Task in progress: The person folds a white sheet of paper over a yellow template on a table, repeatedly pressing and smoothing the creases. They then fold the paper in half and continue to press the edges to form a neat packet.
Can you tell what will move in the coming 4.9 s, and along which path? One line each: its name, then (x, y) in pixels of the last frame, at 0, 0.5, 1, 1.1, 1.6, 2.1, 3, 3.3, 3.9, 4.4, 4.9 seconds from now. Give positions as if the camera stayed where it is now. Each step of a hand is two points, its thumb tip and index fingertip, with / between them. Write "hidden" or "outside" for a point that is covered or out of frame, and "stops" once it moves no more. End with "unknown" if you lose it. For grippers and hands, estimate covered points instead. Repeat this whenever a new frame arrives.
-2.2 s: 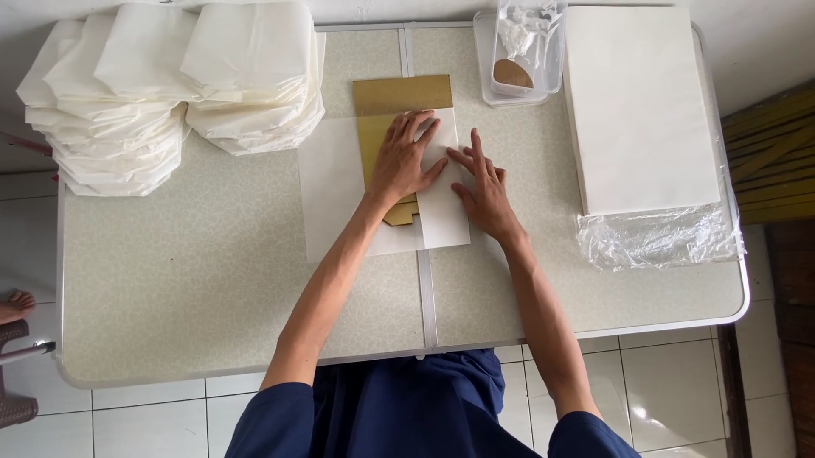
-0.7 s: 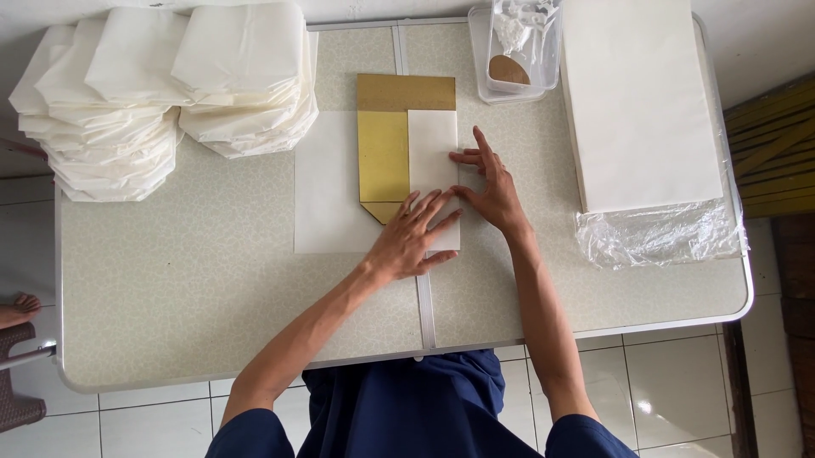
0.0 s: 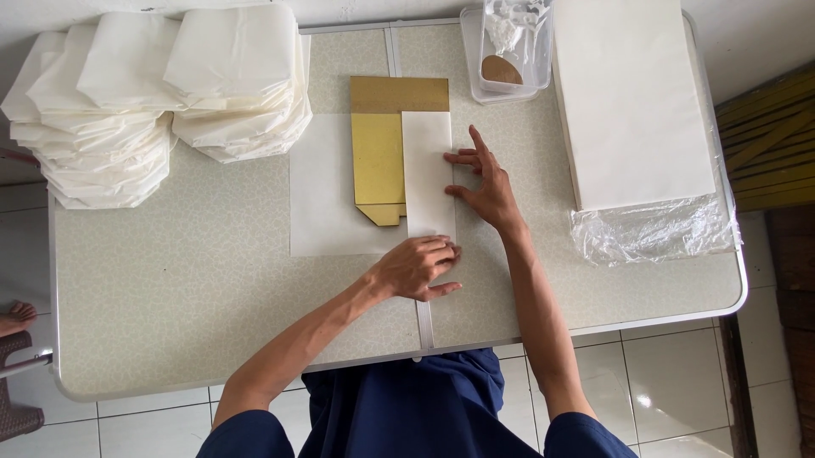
left hand: (461, 289)/(451, 267) (467, 260)/(465, 226) (465, 275)/(465, 257) (457, 241)/(459, 207) (457, 238)/(452, 210) (458, 240)/(449, 205) (406, 190)/(413, 175) (405, 190)/(411, 173) stops
right hand: (443, 190)/(470, 126) (445, 189)/(475, 125) (447, 191)/(476, 124) (446, 197)/(477, 124) (449, 159)/(502, 96) (438, 129)/(471, 137) (454, 123)/(469, 137) (472, 115)/(478, 123) (524, 55)/(523, 52) (507, 57)/(526, 27) (506, 60)/(522, 34)

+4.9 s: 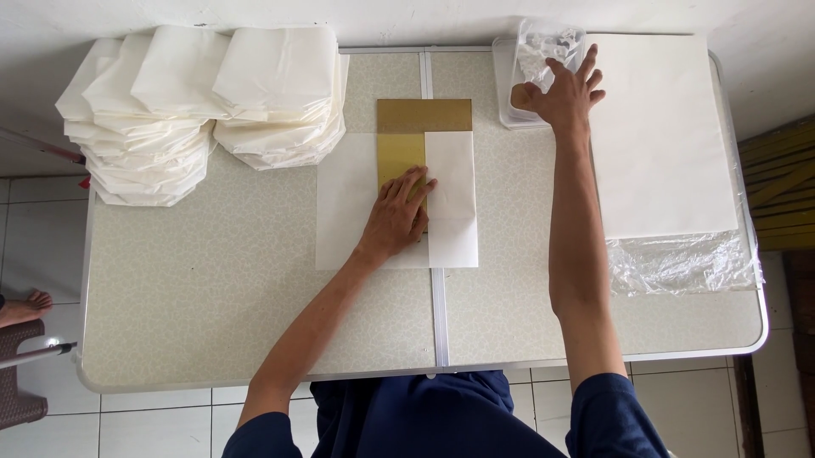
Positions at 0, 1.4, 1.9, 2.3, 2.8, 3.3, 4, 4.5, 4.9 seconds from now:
right hand: (530, 87)/(547, 63) (458, 155)/(431, 150) (467, 155)/(431, 136) (461, 157)/(429, 155) (468, 155)/(433, 130) (464, 155)/(426, 139) (464, 152)/(429, 149) (469, 158)/(430, 152) (461, 161)/(426, 163)

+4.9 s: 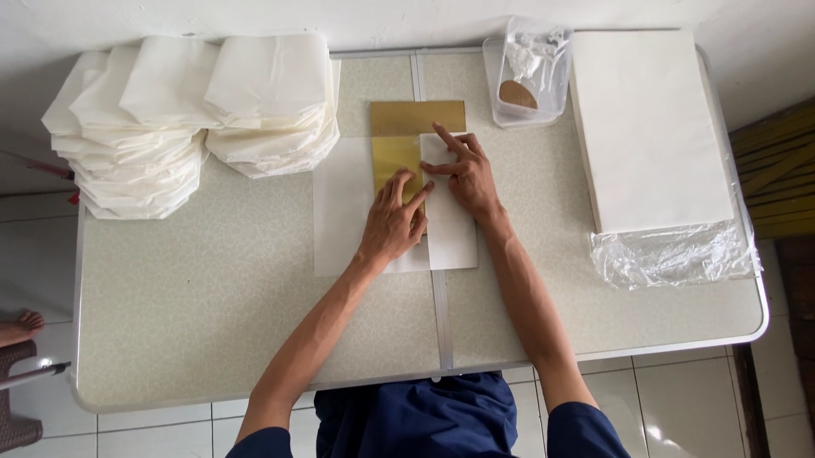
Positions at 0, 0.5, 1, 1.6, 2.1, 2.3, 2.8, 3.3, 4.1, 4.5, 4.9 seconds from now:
left hand: (418, 210)/(433, 187) (417, 210)/(432, 185) (418, 214)/(426, 195) (419, 212)/(426, 196) (420, 208)/(424, 191) (418, 209)/(423, 191) (419, 208)/(424, 192) (420, 208)/(422, 198) stops
right hand: (455, 163)/(420, 166) (465, 151)/(433, 134) (451, 152)/(431, 142) (453, 153)/(439, 129) (545, 86)/(542, 67) (535, 88)/(541, 59) (556, 72)/(554, 43) (449, 174)/(429, 166) (447, 177)/(425, 175) (451, 174)/(424, 176) (453, 174)/(421, 172)

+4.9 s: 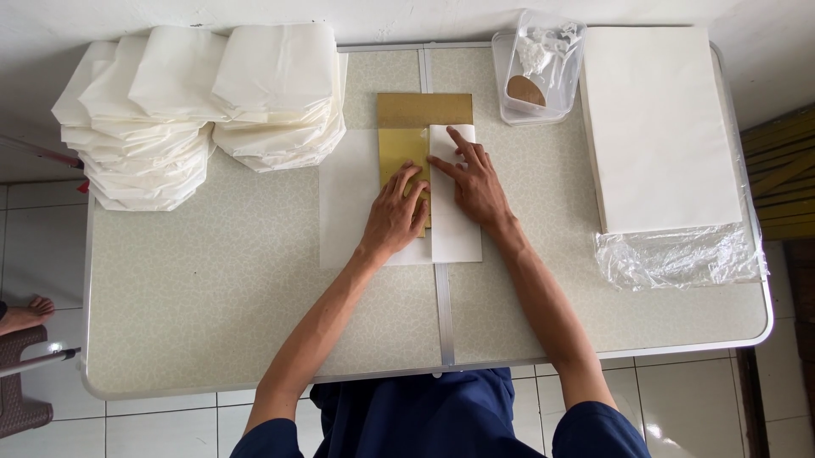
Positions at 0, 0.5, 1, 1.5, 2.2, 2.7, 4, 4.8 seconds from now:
left hand: (425, 201)/(427, 189) (423, 201)/(432, 184) (424, 202)/(429, 199) (441, 222)/(430, 200) (424, 208)/(428, 193) (423, 202)/(427, 191) stops
right hand: (461, 163)/(429, 160) (463, 166)/(436, 160) (464, 167)/(432, 170) (465, 164)/(429, 175) (527, 102)/(505, 93) (543, 89)/(544, 53) (445, 178)/(428, 172) (454, 173)/(431, 177)

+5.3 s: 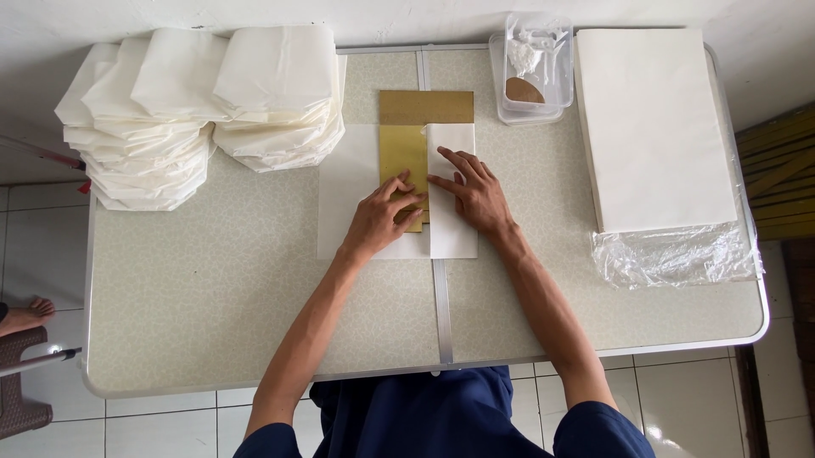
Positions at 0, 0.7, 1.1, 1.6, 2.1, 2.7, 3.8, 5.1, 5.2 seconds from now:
right hand: (456, 172)/(427, 179) (475, 172)/(444, 170) (476, 166)/(450, 164) (549, 63)/(536, 46) (537, 83)/(523, 58) (519, 73)/(496, 60) (454, 173)/(430, 181) (461, 169)/(428, 185) (459, 167)/(426, 178)

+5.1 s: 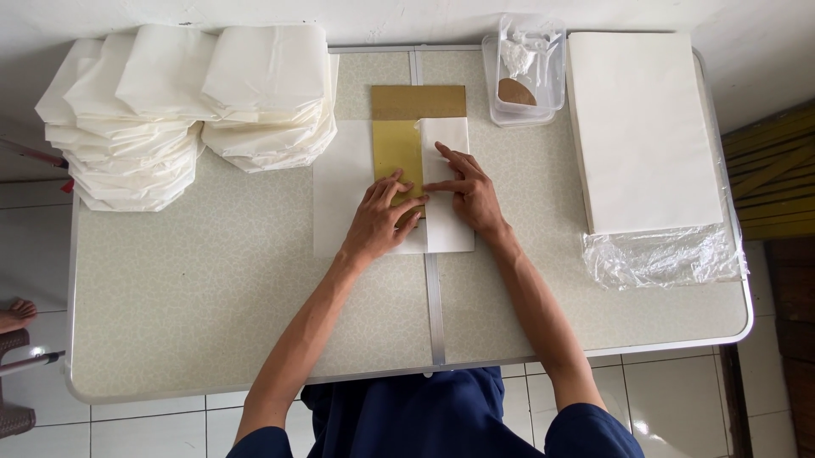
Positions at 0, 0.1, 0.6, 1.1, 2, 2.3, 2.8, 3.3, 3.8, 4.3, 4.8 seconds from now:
left hand: (420, 215)/(425, 204) (420, 214)/(423, 204) (420, 215)/(422, 204) (421, 216)/(417, 199) (420, 215)/(421, 181) (419, 215)/(421, 183) (414, 209)/(415, 196) (410, 204)/(416, 193) (410, 205)/(418, 193) (434, 237)/(434, 203) (430, 229)/(432, 202)
right hand: (458, 172)/(424, 188) (455, 171)/(422, 182) (454, 174)/(425, 180) (460, 175)/(424, 179) (456, 190)/(426, 206) (470, 189)/(428, 193) (460, 193)/(428, 206) (469, 165)/(453, 143) (455, 172)/(451, 140) (455, 173)/(450, 142) (464, 167)/(448, 156)

